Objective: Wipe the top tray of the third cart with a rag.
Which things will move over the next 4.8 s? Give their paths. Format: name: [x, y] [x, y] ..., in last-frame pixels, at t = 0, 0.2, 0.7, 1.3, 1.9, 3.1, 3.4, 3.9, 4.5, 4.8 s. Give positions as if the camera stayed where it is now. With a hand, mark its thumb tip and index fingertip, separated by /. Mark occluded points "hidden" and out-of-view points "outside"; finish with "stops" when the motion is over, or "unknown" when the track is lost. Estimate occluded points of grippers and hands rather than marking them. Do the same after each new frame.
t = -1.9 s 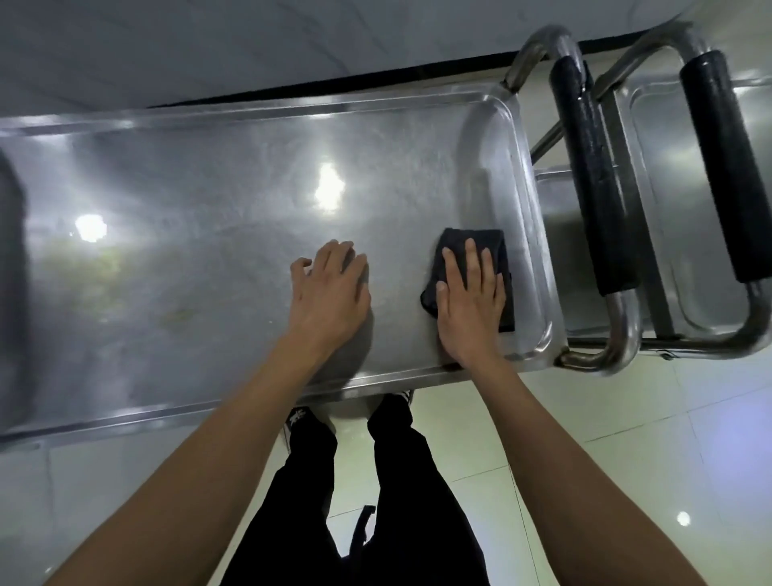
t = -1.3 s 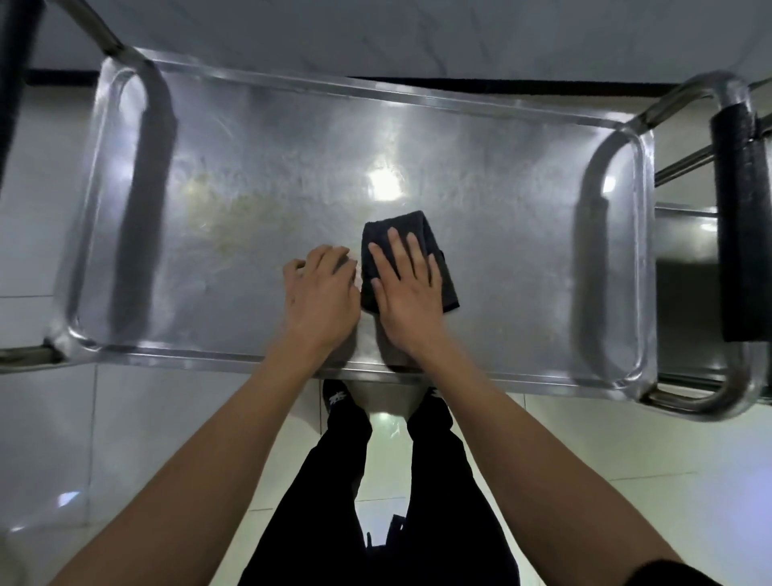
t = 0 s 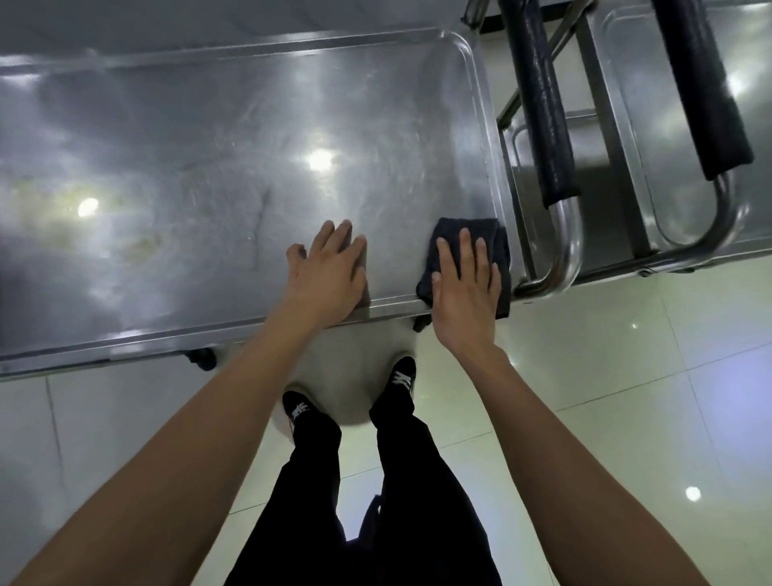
dark gray rag: [466, 267] [418, 276] [252, 290] [240, 222] [238, 98] outside outside [224, 136] [152, 159] [27, 162]
left hand: [356, 268]/[357, 241] [287, 299]/[291, 280] [159, 343]/[171, 329] [155, 260]/[163, 239] [138, 145]/[143, 132] outside outside [130, 182]/[135, 163] outside outside
right hand: [444, 276]/[450, 242] [395, 285]/[402, 250] [230, 310]/[228, 267] [215, 229]/[221, 191] [209, 99]/[216, 67] outside outside [206, 143]/[207, 109] [129, 170]/[132, 135] [2, 179]/outside

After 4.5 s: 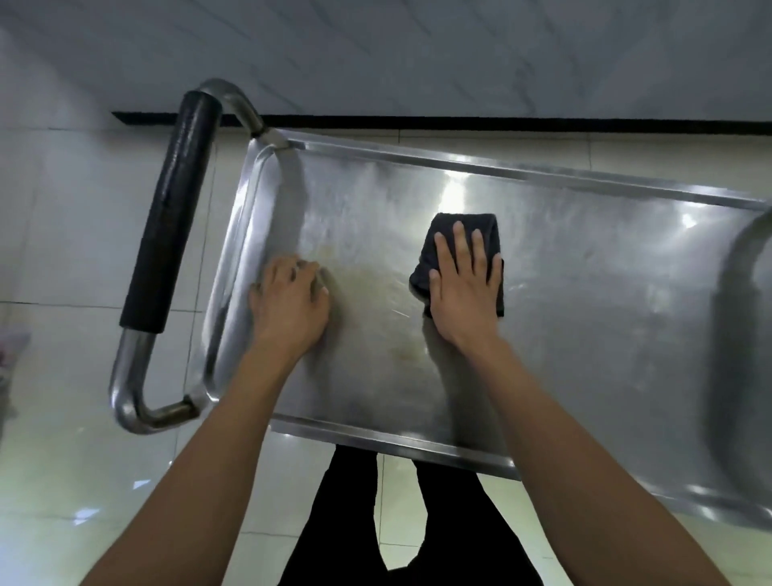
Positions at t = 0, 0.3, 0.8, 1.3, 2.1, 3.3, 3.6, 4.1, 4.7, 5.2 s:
dark gray rag: [461, 265] [350, 238] [288, 228] [453, 297] [420, 312] [429, 349] [527, 389] [449, 390] [245, 329] [301, 395]
left hand: [320, 288]/[313, 269] [266, 288]/[256, 266] [254, 291]/[244, 264] [385, 335]/[376, 309] [305, 346]/[297, 327] [362, 383]/[359, 356] [422, 413]/[417, 388] [364, 410]/[367, 383] [222, 437]/[224, 416] [239, 445]/[243, 433]
right hand: [438, 270]/[447, 236] [328, 249]/[332, 215] [271, 238]/[266, 204] [434, 301]/[439, 265] [398, 319]/[407, 283] [411, 356]/[414, 318] [507, 391]/[514, 351] [428, 397]/[436, 358] [225, 347]/[218, 309] [283, 410]/[272, 374]

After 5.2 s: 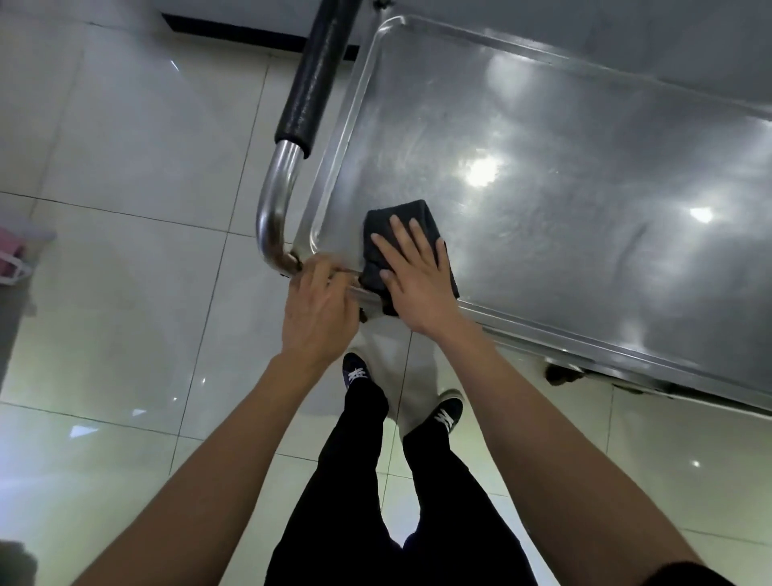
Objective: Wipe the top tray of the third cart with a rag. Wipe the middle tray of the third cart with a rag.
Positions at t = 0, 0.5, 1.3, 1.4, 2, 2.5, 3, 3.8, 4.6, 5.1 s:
dark gray rag: [407, 256] [591, 317] [616, 359] [605, 369] [510, 375] [492, 336] [478, 322] [457, 313] [381, 284] [469, 298]
left hand: [344, 293]/[346, 285] [509, 338]/[504, 322] [496, 399]/[498, 367] [478, 412]/[482, 379] [423, 397]/[427, 372] [414, 352]/[417, 332] [399, 335]/[405, 326] [381, 332]/[381, 318] [371, 330]/[369, 312] [441, 330]/[440, 319]
right hand: [388, 268]/[380, 234] [568, 321]/[578, 284] [593, 397]/[591, 350] [584, 402]/[582, 355] [502, 396]/[499, 368] [487, 348]/[486, 325] [475, 325]/[479, 301] [448, 314]/[454, 290] [374, 290]/[371, 270] [460, 300]/[463, 279]

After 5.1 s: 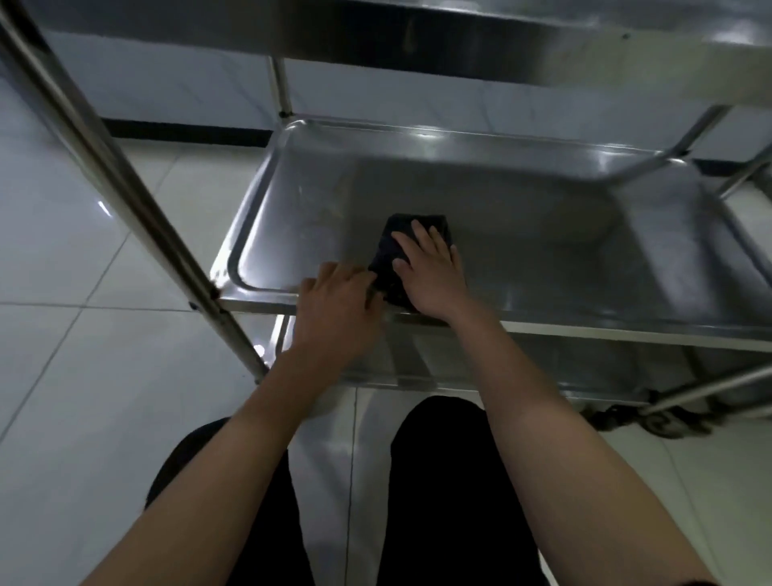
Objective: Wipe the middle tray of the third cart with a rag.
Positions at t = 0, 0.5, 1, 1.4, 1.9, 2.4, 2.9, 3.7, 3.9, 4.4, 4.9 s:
dark gray rag: [413, 256] [546, 269] [438, 241] [288, 212] [286, 211] [469, 220] [550, 230] [301, 185] [306, 186] [418, 245] [478, 279]
left hand: [372, 293]/[370, 288] [407, 290]/[403, 296] [315, 269]/[314, 270] [286, 280]/[287, 272] [289, 282]/[289, 278] [426, 258]/[417, 257] [448, 261]/[437, 254] [330, 264]/[321, 231] [331, 263]/[320, 230] [331, 261]/[320, 242] [417, 317]/[421, 300]
right hand: [398, 257]/[397, 231] [534, 267]/[537, 241] [422, 233]/[423, 212] [270, 214]/[264, 197] [279, 223]/[268, 197] [461, 238]/[458, 201] [537, 221]/[540, 203] [287, 188]/[282, 176] [294, 186]/[289, 172] [405, 246]/[398, 224] [469, 282]/[466, 259]

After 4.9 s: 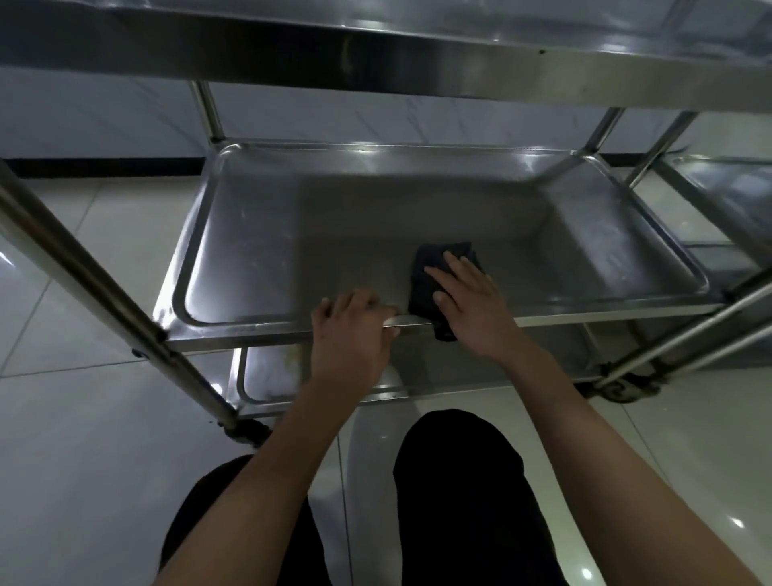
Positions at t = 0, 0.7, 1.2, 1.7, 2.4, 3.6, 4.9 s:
dark gray rag: [445, 285] [446, 278] [608, 269] [600, 265] [428, 254] [565, 232] [593, 229]
left hand: [393, 331]/[395, 313] [384, 292]/[377, 300] [471, 295]/[461, 300] [472, 295]/[464, 299] [394, 287]/[389, 293] [531, 265]/[520, 251] [541, 287]/[525, 279]
right hand: [438, 290]/[430, 268] [433, 281]/[428, 254] [601, 269]/[600, 250] [589, 262]/[586, 242] [419, 255]/[409, 232] [557, 228]/[551, 211] [590, 226]/[589, 212]

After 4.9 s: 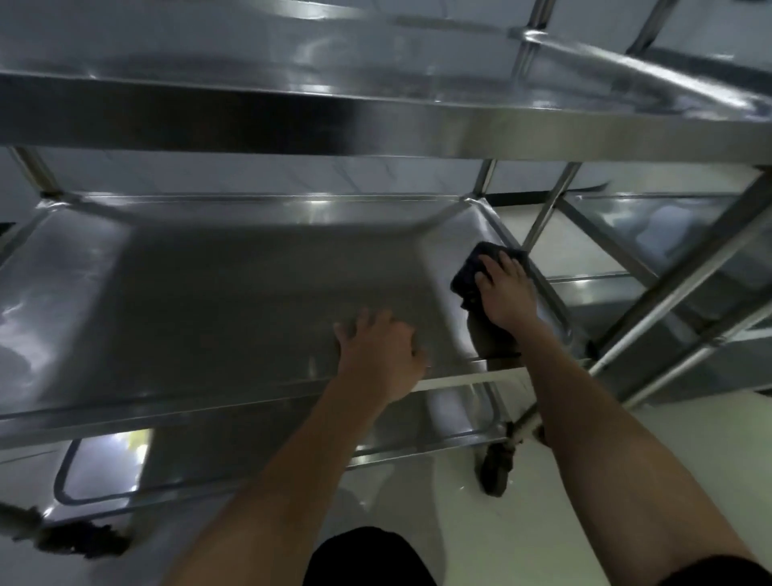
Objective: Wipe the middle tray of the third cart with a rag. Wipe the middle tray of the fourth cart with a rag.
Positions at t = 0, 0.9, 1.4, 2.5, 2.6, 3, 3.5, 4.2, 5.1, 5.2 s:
dark gray rag: [489, 275] [480, 340] [405, 369] hidden hidden hidden hidden outside outside outside
left hand: [421, 350]/[411, 338] [393, 336]/[392, 337] [297, 405]/[306, 398] unknown
right hand: [483, 273]/[485, 257] [450, 356]/[469, 324] [398, 402]/[402, 358] unknown

